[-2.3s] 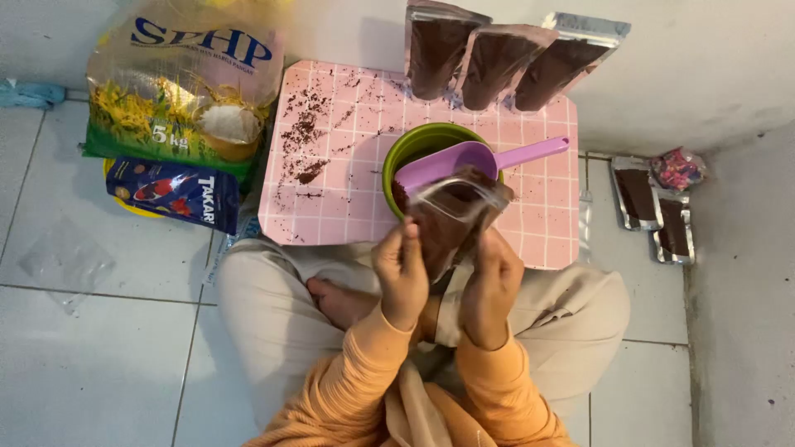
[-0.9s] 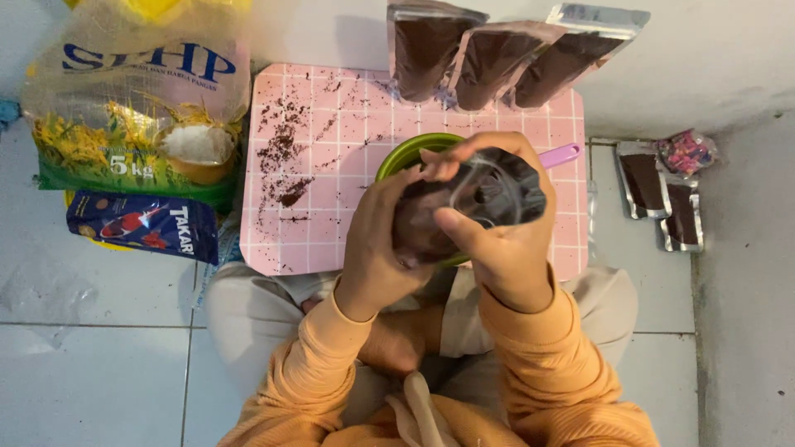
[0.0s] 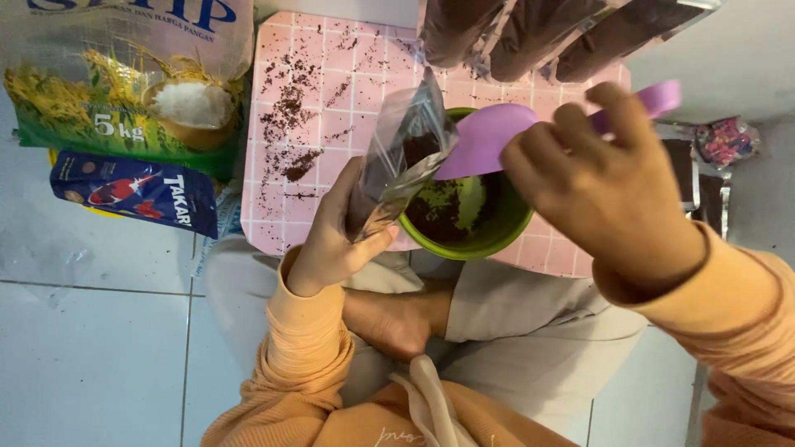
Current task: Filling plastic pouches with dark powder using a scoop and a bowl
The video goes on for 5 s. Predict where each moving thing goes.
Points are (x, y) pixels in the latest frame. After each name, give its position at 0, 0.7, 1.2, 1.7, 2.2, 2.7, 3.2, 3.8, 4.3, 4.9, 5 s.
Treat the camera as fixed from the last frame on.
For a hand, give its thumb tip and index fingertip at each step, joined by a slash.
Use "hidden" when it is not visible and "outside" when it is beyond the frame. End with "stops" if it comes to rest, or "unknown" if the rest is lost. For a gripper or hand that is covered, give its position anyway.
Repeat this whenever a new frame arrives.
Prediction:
clear zip pouch of dark powder: (400, 161) (409, 166) (409, 158) (415, 157) (430, 176) (436, 179) (450, 192) stops
purple plastic scoop: (497, 137) (498, 145) (486, 186) (493, 188) (578, 176) (680, 148) (661, 168) (664, 173) stops
left hand: (398, 223)/(389, 158) (402, 229)/(397, 167) (402, 226)/(395, 164) (402, 225)/(396, 171) (401, 225)/(389, 166) (397, 221)/(373, 171) (415, 230)/(391, 175) (419, 232)/(396, 177) stops
right hand: (562, 118)/(544, 159) (517, 100)/(548, 133) (521, 174)/(528, 153) (535, 183)/(553, 178) (639, 180)/(652, 199) (729, 183)/(751, 160) (728, 193)/(754, 190) (734, 196)/(764, 198) (737, 197)/(762, 198) (742, 196)/(772, 200) (747, 200)/(772, 199)

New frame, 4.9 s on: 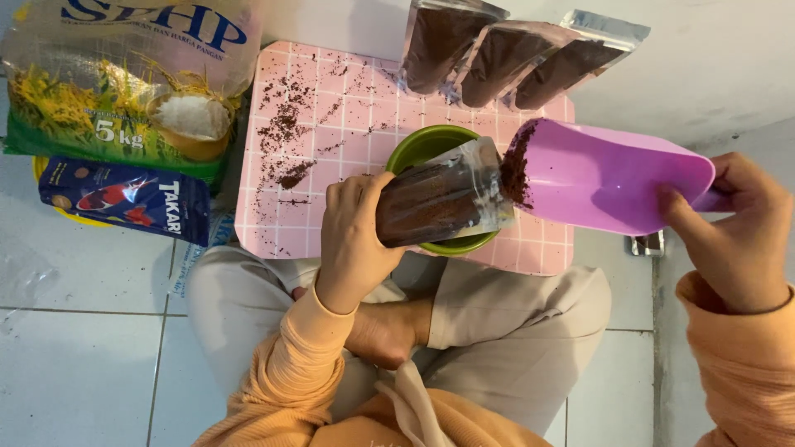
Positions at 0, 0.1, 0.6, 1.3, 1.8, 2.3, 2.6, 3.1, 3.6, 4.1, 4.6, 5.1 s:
clear zip pouch of dark powder: (441, 194) (441, 195) (439, 195) (425, 187) (404, 175) (403, 177) (404, 174) (403, 170) (404, 170) (406, 172) (422, 177) (447, 183)
purple plastic scoop: (611, 179) (609, 180) (609, 183) (554, 182) (466, 166) (484, 168) (481, 182) (470, 194) (469, 197) (473, 191) (550, 148) (619, 143)
left hand: (409, 231)/(392, 179) (407, 232)/(394, 180) (404, 233)/(392, 180) (397, 226)/(385, 174) (384, 229)/(386, 170) (389, 229)/(383, 173) (388, 229)/(380, 173) (387, 225)/(392, 168) (389, 223)/(392, 171) (395, 223)/(388, 174) (395, 222)/(377, 166) (410, 219)/(394, 172)
right hand: (666, 192)/(687, 194) (669, 195)/(687, 193) (669, 193)/(691, 193) (604, 190)/(621, 170) (484, 176)/(476, 177) (505, 147)/(524, 145) (510, 159)/(522, 162) (496, 186)/(510, 180) (498, 171)/(503, 163) (503, 151)/(505, 152) (603, 116)/(606, 113) (691, 113)/(689, 117)

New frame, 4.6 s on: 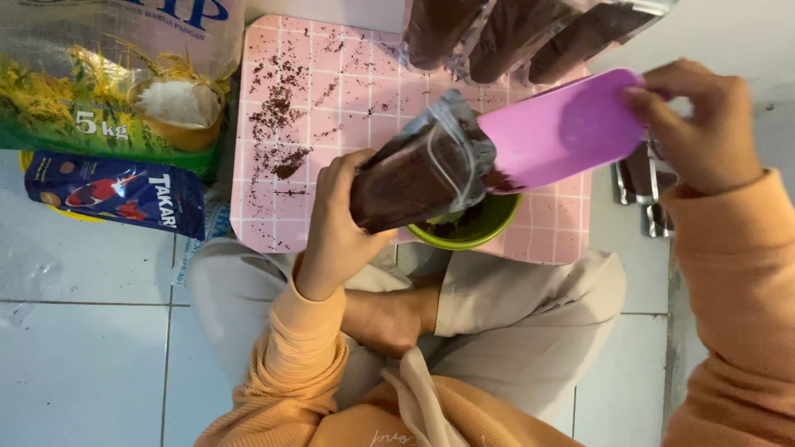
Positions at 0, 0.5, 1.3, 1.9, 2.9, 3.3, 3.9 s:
clear zip pouch of dark powder: (424, 168) (452, 174) (456, 183) (460, 185) (403, 145) (381, 139) (337, 107)
purple plastic scoop: (565, 129) (643, 122) (623, 151) (648, 163) (520, 152) (484, 152) (489, 158)
left hand: (395, 216)/(373, 156) (411, 212)/(392, 163) (410, 216)/(398, 167) (413, 218)/(403, 168) (398, 196)/(360, 147) (397, 195)/(360, 158) (380, 135)/(318, 101)
right hand: (627, 93)/(630, 88) (730, 88)/(727, 91) (732, 119)/(726, 127) (780, 152)/(762, 125) (561, 135)/(554, 121) (544, 158)/(514, 136) (545, 162)/(524, 155)

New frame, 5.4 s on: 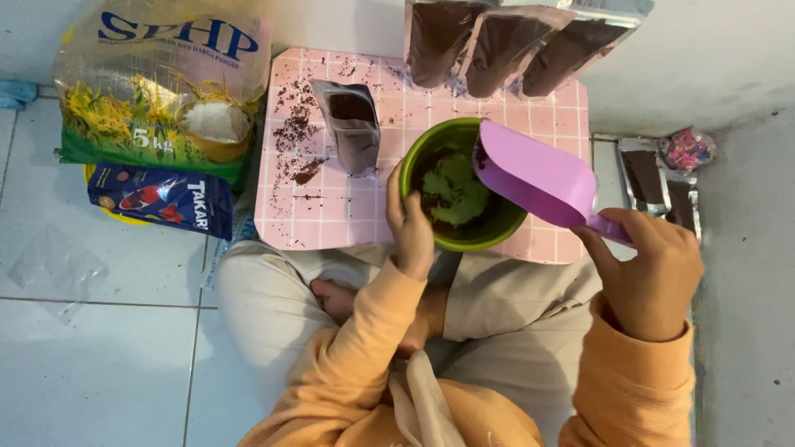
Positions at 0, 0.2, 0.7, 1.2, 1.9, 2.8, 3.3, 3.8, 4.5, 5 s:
purple plastic scoop: (539, 176) (546, 175) (540, 173) (531, 174) (507, 156) (503, 171) (492, 172) (498, 161) (517, 166) (518, 180)
green bowl: (463, 185) (476, 163) (473, 159) (474, 153) (478, 163) (492, 163) (494, 160) (502, 158) (460, 163) (451, 176)
left hand: (412, 193)/(403, 163) (418, 165)/(415, 140) (414, 160)/(413, 132) (413, 156)/(410, 127) (423, 145)/(430, 118) (441, 126)/(458, 107) (432, 129)/(450, 103) (451, 142)/(454, 103) (426, 185)/(395, 147) (380, 191)/(347, 172)
right hand: (572, 225)/(605, 224) (574, 228)/(603, 228) (570, 228)/(593, 229) (562, 221)/(583, 219) (600, 143)/(585, 179) (554, 162)/(560, 156) (535, 190)/(543, 183) (537, 192)/(532, 199) (566, 207)/(561, 212) (571, 213)/(566, 217)

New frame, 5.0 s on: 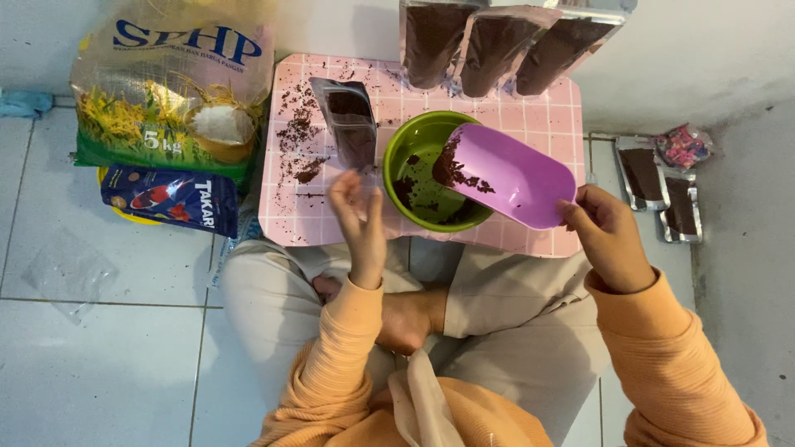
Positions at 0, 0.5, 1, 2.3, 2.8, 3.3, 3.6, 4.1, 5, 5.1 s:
clear zip pouch of dark powder: (348, 123) (350, 120) (348, 116) (421, 169) stops
purple plastic scoop: (511, 176) (514, 175) (523, 174) (552, 162) stops
left hand: (376, 188)/(345, 170) (386, 146)/(319, 114) (373, 140)/(337, 105) (408, 201)/(398, 143) (408, 202)/(400, 146) (412, 201)/(399, 146) stops
right hand: (563, 207)/(559, 210) (568, 203)/(564, 208) (568, 200)/(572, 209) (609, 175)/(627, 194) (606, 176)/(615, 186) (607, 173)/(613, 183) (606, 169)/(615, 181) (605, 171)/(619, 184) (615, 173)/(632, 188) (617, 175)/(642, 192)

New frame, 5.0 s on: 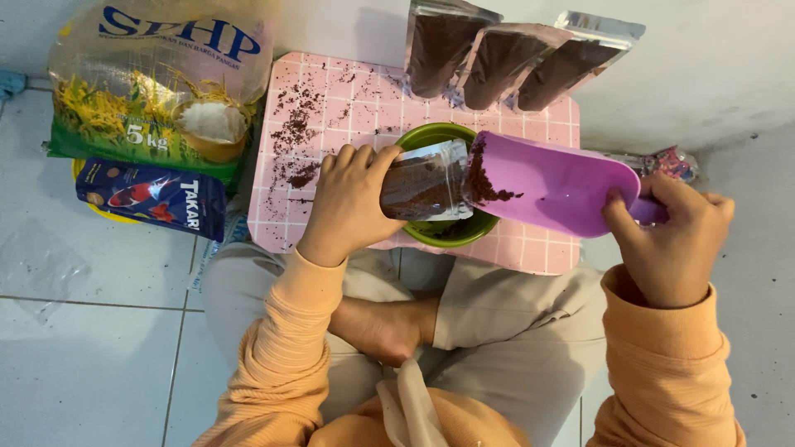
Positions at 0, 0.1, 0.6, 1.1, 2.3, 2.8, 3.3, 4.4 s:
clear zip pouch of dark powder: (426, 181) (426, 181) (426, 181) (425, 180) (425, 180) (424, 176) (421, 173) (442, 177)
purple plastic scoop: (556, 185) (558, 183) (557, 182) (562, 179) (547, 182) (537, 180) (562, 174) (519, 191)
left hand: (411, 214)/(398, 156) (410, 215)/(398, 154) (408, 213)/(398, 155) (406, 216)/(397, 152) (408, 215)/(397, 154) (406, 211)/(396, 149) (402, 212)/(391, 150) (447, 212)/(412, 149)
right hand: (619, 200)/(635, 216) (621, 201)/(645, 220) (617, 193)/(647, 219) (629, 182)/(649, 205) (622, 182)/(637, 211) (623, 187)/(626, 215) (639, 174)/(646, 189) (472, 223)/(476, 148)

